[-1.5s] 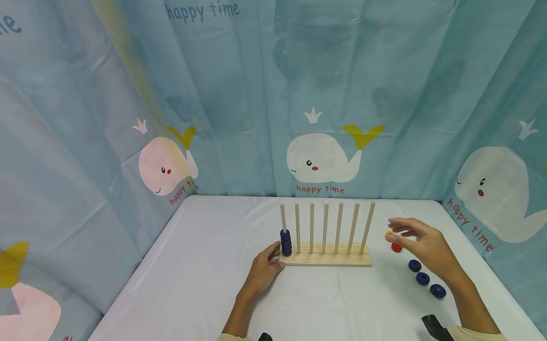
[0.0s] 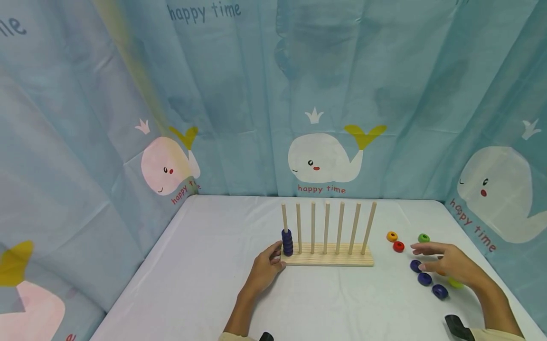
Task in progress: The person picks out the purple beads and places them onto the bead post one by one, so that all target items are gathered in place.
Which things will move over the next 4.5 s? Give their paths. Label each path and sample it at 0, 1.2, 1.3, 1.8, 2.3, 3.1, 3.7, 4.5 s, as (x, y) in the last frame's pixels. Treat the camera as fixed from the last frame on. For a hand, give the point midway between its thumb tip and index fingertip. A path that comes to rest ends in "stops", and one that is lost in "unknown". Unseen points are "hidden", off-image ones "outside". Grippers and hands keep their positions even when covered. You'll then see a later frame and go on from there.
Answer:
purple bead: (415, 266) (414, 259) (415, 258) (412, 249) (406, 237) (398, 227) (391, 211) (377, 199)
right hand: (413, 259) (411, 261) (412, 260) (408, 251) (403, 239) (394, 230) (388, 214) (374, 204)

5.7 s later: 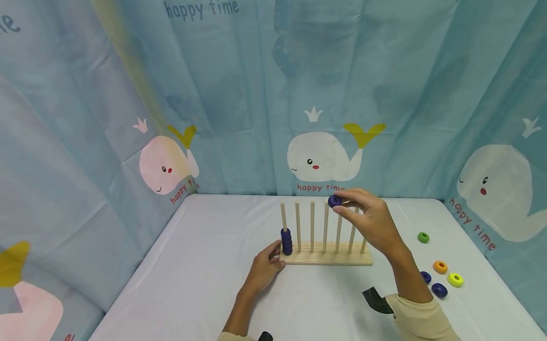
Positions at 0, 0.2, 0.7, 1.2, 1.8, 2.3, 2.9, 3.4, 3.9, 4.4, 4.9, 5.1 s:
purple bead: (335, 201) (326, 202) (310, 200) (298, 199) (289, 203) (284, 201) (283, 226) stops
right hand: (332, 205) (323, 205) (305, 203) (294, 200) (283, 205) (278, 204) (277, 203) (288, 202) (315, 205) (342, 216) (368, 226) (379, 233)

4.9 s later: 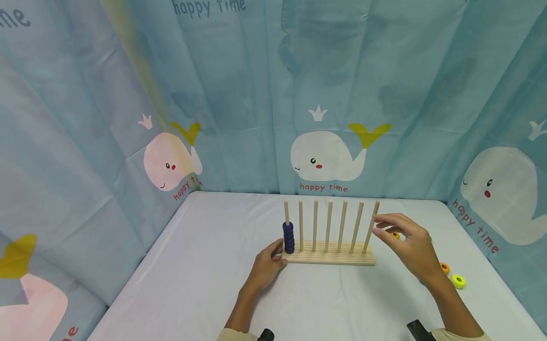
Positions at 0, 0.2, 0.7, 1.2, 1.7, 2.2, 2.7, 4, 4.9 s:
purple bead: (426, 279) (426, 279) (426, 279) (426, 279) (426, 279) (426, 279) (425, 280) (411, 253) (396, 229)
right hand: (372, 226) (382, 233) (405, 247) (417, 259) (421, 270) (422, 276) (420, 282) (404, 255) (393, 233)

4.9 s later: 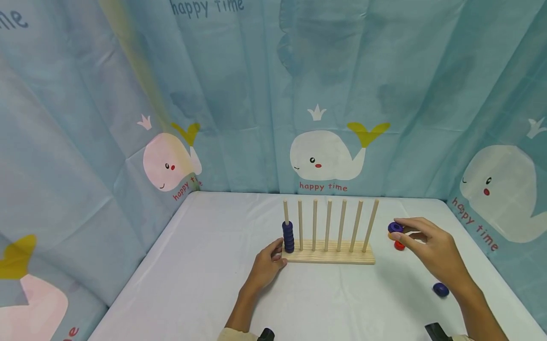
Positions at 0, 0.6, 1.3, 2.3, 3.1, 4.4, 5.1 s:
purple bead: (395, 227) (384, 219) (356, 209) (320, 201) (301, 198) (286, 199) (286, 220)
right hand: (392, 231) (381, 221) (354, 212) (316, 205) (296, 200) (280, 201) (290, 200)

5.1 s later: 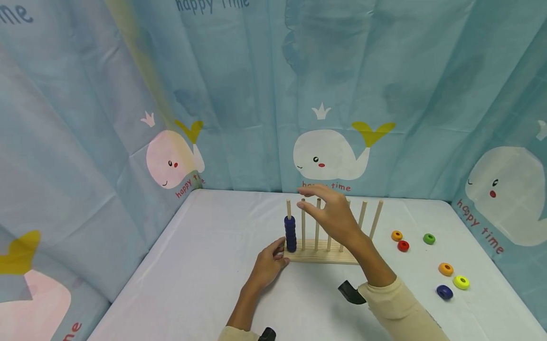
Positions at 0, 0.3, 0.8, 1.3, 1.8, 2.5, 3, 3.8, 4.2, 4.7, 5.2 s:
purple bead: (444, 292) (444, 292) (444, 292) (444, 292) (444, 292) (444, 292) (444, 292) (446, 293) (445, 294) (443, 291) (434, 273)
right hand: (293, 199) (307, 201) (338, 208) (372, 219) (399, 238) (425, 264) (435, 278) (438, 295) (438, 300) (436, 297) (426, 273)

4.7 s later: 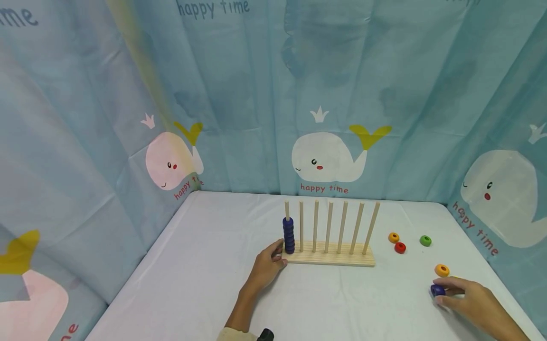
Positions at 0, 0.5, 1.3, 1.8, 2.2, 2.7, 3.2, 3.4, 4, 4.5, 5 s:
purple bead: (438, 290) (429, 272) (412, 252) (397, 240) (384, 231) (365, 221) (347, 213) (339, 209) (318, 200) (303, 199) (295, 199)
right hand: (432, 297) (422, 274) (406, 252) (392, 241) (380, 234) (360, 224) (342, 217) (334, 213) (313, 204) (297, 202) (290, 202)

